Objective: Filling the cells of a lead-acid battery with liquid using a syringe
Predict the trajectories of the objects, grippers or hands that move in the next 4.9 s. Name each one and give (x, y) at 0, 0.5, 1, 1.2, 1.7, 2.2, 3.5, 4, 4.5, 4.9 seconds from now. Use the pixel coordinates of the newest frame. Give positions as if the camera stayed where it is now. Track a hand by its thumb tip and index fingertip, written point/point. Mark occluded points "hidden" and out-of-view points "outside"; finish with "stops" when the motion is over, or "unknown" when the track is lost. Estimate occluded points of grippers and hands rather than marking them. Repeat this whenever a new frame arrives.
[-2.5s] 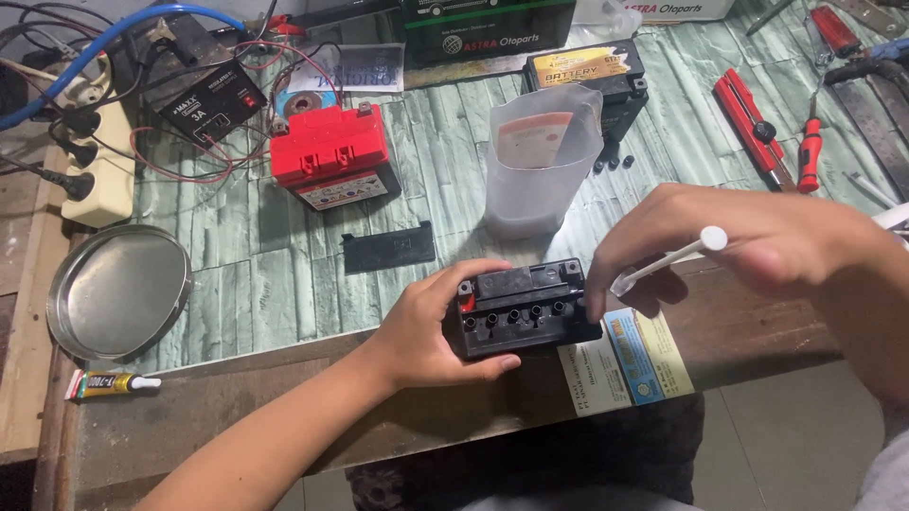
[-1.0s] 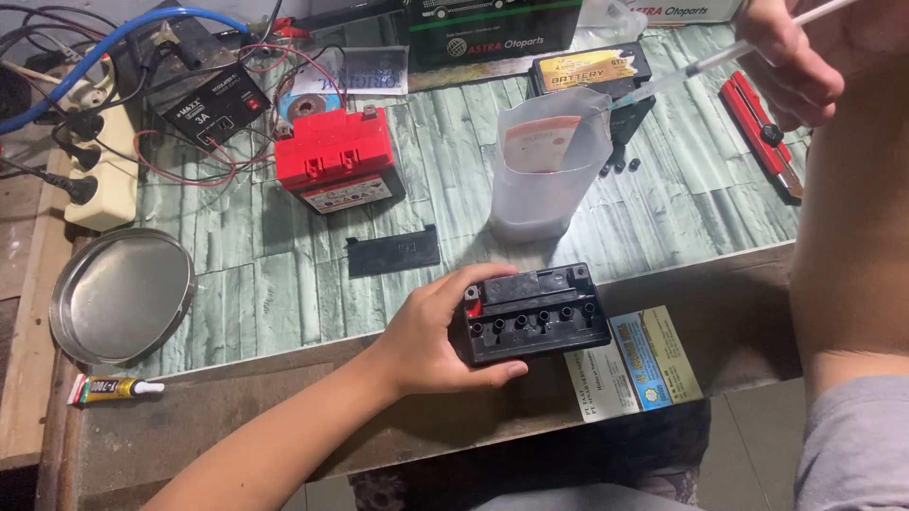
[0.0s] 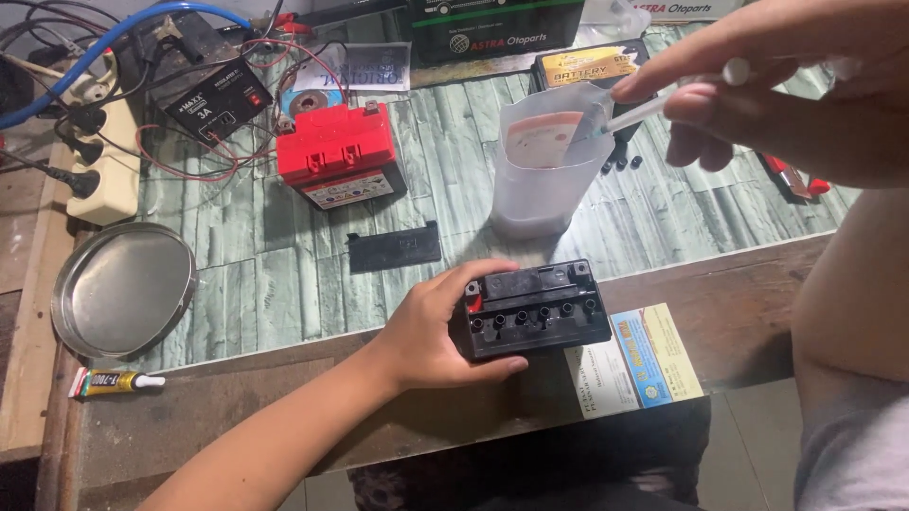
white plastic syringe: (665, 102) (595, 186) (524, 273) (521, 272) (484, 303) hidden (506, 283) stops
black battery with open cells: (535, 309) (528, 307) (528, 309) (528, 310) (524, 318) (529, 330) (529, 330) (534, 314) (531, 306) (533, 304)
left hand: (522, 368)/(515, 271) (516, 362)/(510, 265) (516, 362)/(511, 266) (515, 362)/(511, 266) (483, 328)/(499, 261) (493, 313)/(482, 307) (501, 314)/(492, 306) (508, 362)/(497, 264) (519, 379)/(507, 263) (514, 368)/(507, 263)

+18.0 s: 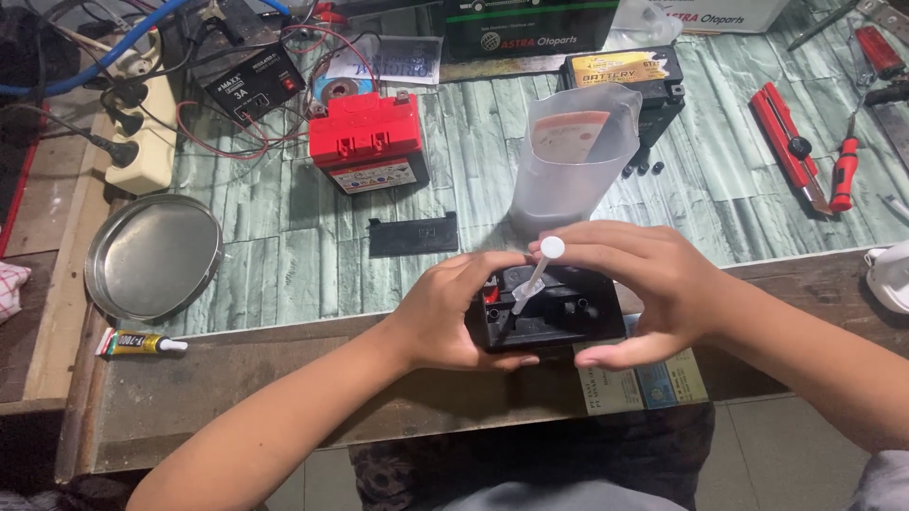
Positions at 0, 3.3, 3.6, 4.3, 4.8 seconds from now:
white plastic syringe: (531, 282) (740, 78) (736, 82) (703, 78) (721, 89)
right hand: (576, 362)/(549, 258) (871, 8)/(797, 57) (844, 17)/(777, 69) (763, 67)/(700, 81) (740, 89)/(729, 80)

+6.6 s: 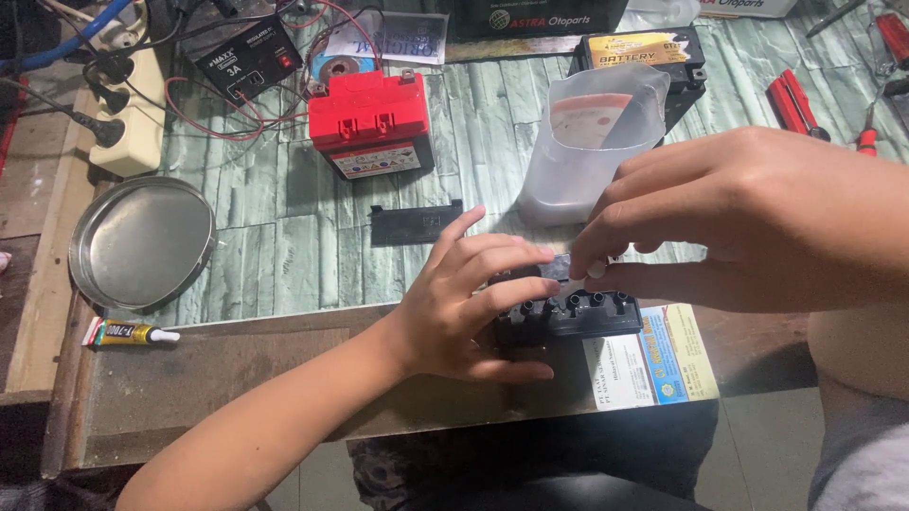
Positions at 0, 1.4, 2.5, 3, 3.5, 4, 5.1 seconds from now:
white plastic syringe: (571, 278) (582, 282) (601, 275) stops
left hand: (552, 374)/(546, 285) (563, 386)/(562, 307) (563, 381)/(562, 307) (562, 379)/(562, 307) (560, 373)/(563, 310) (556, 370)/(558, 310) (556, 367)/(554, 312)
right hand: (595, 290)/(579, 280) (613, 286)/(596, 265) (624, 285)/(623, 230) (655, 280)/(643, 243) (653, 276)/(638, 238) (644, 271)/(624, 232) (643, 271)/(628, 233)

